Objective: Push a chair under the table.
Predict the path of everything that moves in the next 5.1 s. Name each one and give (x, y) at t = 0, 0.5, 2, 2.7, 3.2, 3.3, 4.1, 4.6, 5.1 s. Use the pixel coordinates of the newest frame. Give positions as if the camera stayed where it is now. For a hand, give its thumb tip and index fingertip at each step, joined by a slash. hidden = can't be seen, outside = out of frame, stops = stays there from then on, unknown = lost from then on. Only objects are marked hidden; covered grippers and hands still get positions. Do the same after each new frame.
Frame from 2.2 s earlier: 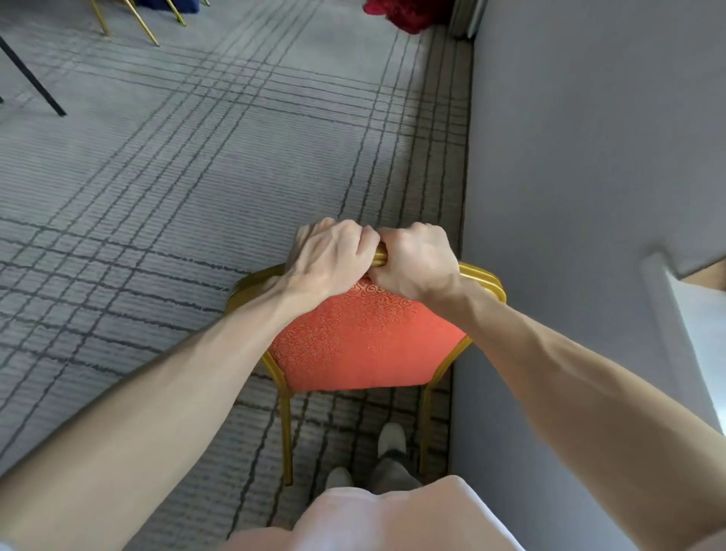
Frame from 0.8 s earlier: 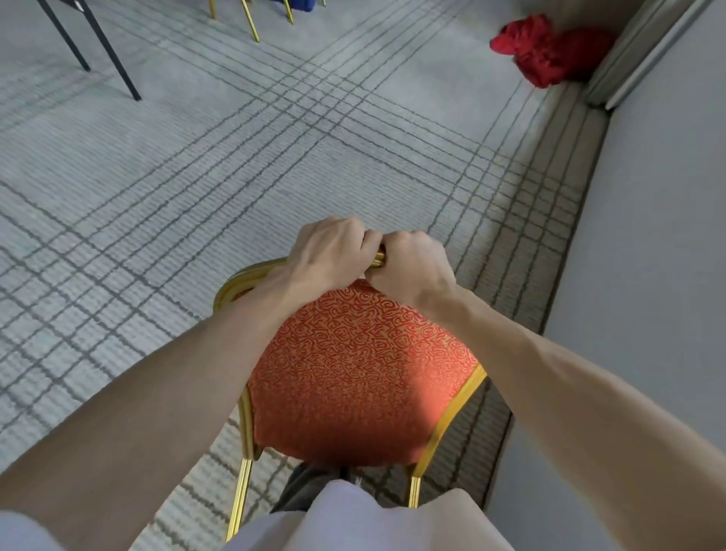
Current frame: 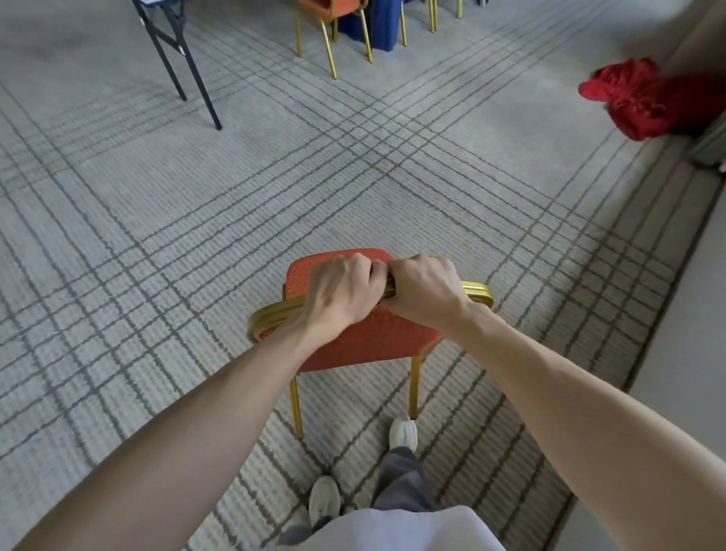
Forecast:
orange banquet chair with gold frame: (365, 336) (371, 245) (334, 72) (327, 15) outside outside outside outside outside
left hand: (378, 255)/(361, 289) (354, 156)/(345, 193) (329, 30)/(323, 52) outside outside outside outside outside outside
right hand: (383, 283)/(393, 285) (358, 186)/(361, 191) (338, 48)/(341, 52) outside outside outside outside outside outside

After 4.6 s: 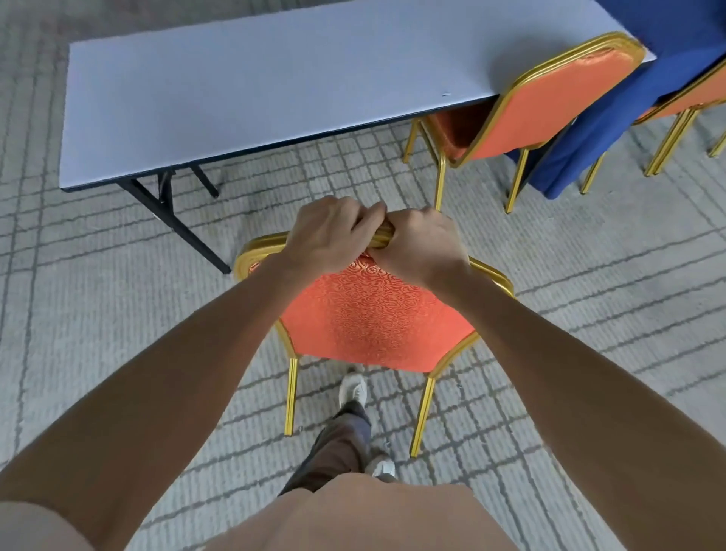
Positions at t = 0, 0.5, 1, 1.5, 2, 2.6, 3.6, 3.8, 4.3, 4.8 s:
orange banquet chair with gold frame: (369, 318) (385, 169) (420, 109) (499, 129) (484, 101) (478, 97) (464, 51) (457, 52) (442, 57) (430, 75)
left hand: (378, 211)/(370, 217) (401, 50)/(387, 89) (430, 33)/(416, 59) (482, 79)/(468, 112) (471, 40)/(453, 75) (469, 43)/(459, 70) (443, 23)/(438, 43) (445, 17)/(435, 43) (434, 22)/(425, 48) (430, 55)/(423, 78)
right hand: (366, 241)/(384, 245) (396, 98)/(409, 98) (436, 62)/(438, 64) (486, 108)/(494, 110) (471, 75)/(476, 78) (473, 71)/(476, 75) (455, 49)/(464, 42) (449, 44)/(461, 42) (437, 47)/(448, 46) (433, 79)/(439, 77)

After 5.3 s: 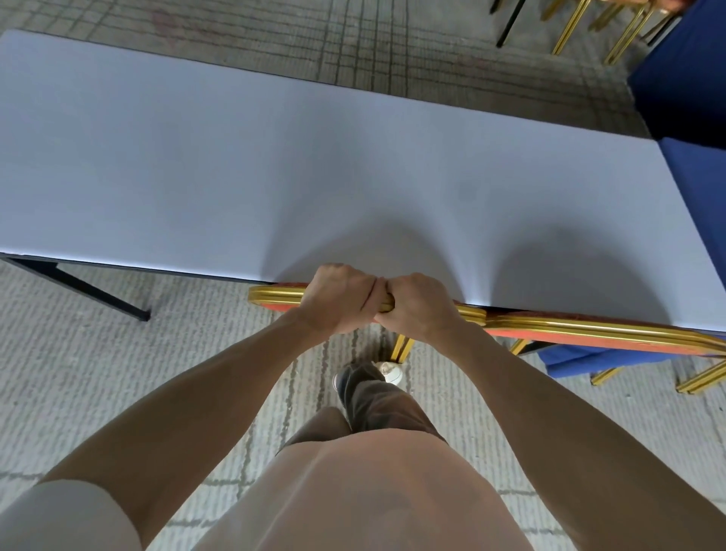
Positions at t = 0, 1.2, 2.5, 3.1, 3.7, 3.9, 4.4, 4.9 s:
orange banquet chair with gold frame: (369, 309) (350, 295) stops
left hand: (381, 278)/(369, 294) (150, 333)/(143, 337) unknown
right hand: (376, 305)/(389, 312) (184, 347)/(156, 304) unknown

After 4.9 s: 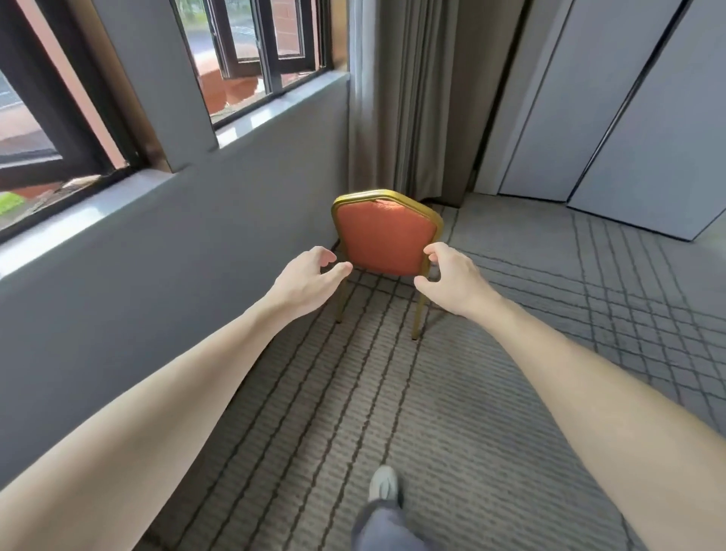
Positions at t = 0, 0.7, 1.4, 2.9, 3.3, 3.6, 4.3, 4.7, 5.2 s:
orange banquet chair with gold frame: (386, 241) (386, 241) (386, 224) (486, 200) (510, 248) (493, 285) (554, 328) (609, 387) (711, 508)
left hand: (347, 262)/(335, 258) (373, 175)/(367, 175) (396, 157)/(392, 170) (522, 112)/(514, 117) (549, 155)/(542, 171) (553, 199)/(545, 207) (672, 246)/(659, 263) outside outside
right hand: (416, 278)/(428, 248) (393, 191)/(401, 180) (399, 171)/(402, 170) (508, 120)/(515, 127) (532, 164)/(531, 168) (530, 203)/(533, 205) (646, 248)/(649, 261) outside outside

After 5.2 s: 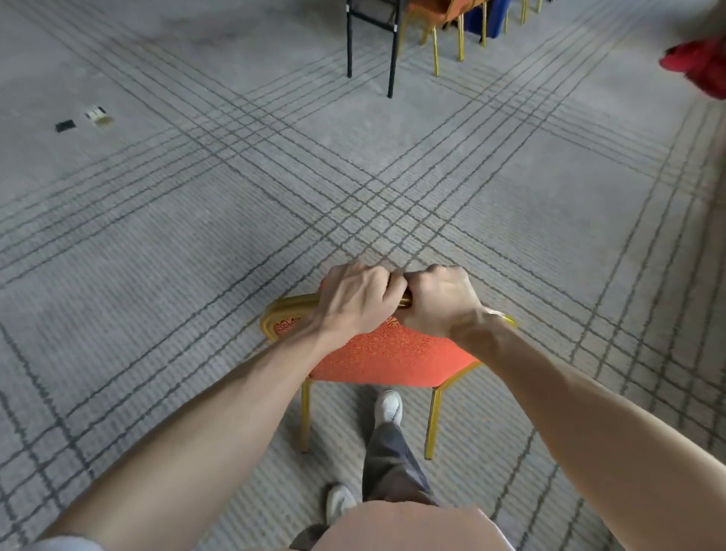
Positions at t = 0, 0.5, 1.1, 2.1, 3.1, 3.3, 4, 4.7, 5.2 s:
orange banquet chair with gold frame: (380, 352) (418, 214) (412, 133) (457, 52) outside outside outside outside outside
left hand: (396, 272)/(373, 299) (421, 146)/(403, 176) (419, 61)/(407, 78) (466, 25)/(456, 40) outside outside outside outside outside
right hand: (394, 299)/(402, 291) (415, 171)/(419, 175) (415, 84)/(420, 88) (466, 43)/(467, 49) outside outside outside outside outside

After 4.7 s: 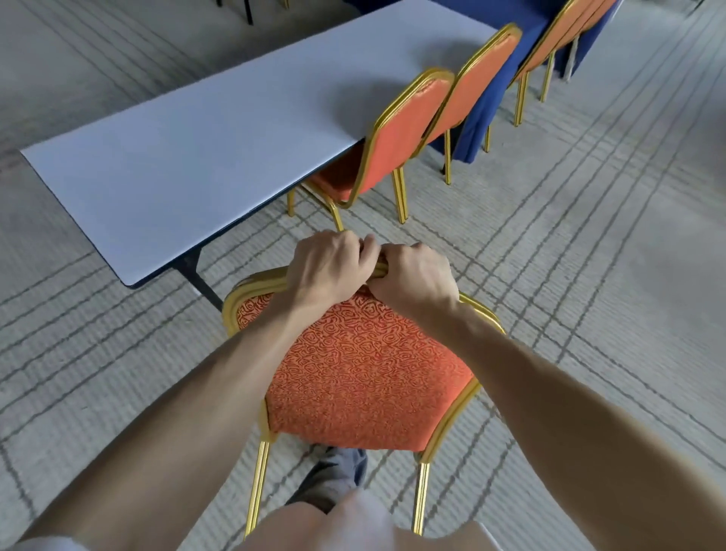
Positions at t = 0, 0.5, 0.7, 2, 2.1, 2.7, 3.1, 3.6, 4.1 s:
orange banquet chair with gold frame: (361, 369) (344, 246) (357, 222) (333, 169) (328, 168) (301, 166) (303, 163) (300, 166) (296, 165)
left hand: (369, 233)/(347, 267) (325, 145)/(314, 168) (343, 153)/(334, 185) (295, 115)/(299, 134) (291, 117)/(294, 137) (275, 124)/(277, 152) (292, 141)/(293, 161) (288, 144)/(289, 163) (285, 147)/(288, 164)
right hand: (369, 267)/(379, 266) (327, 179)/(336, 175) (353, 180)/(350, 180) (310, 134)/(319, 125) (308, 135)/(316, 126) (286, 145)/(295, 147) (299, 157)/(306, 152) (299, 166)/(306, 157) (295, 158)/(296, 156)

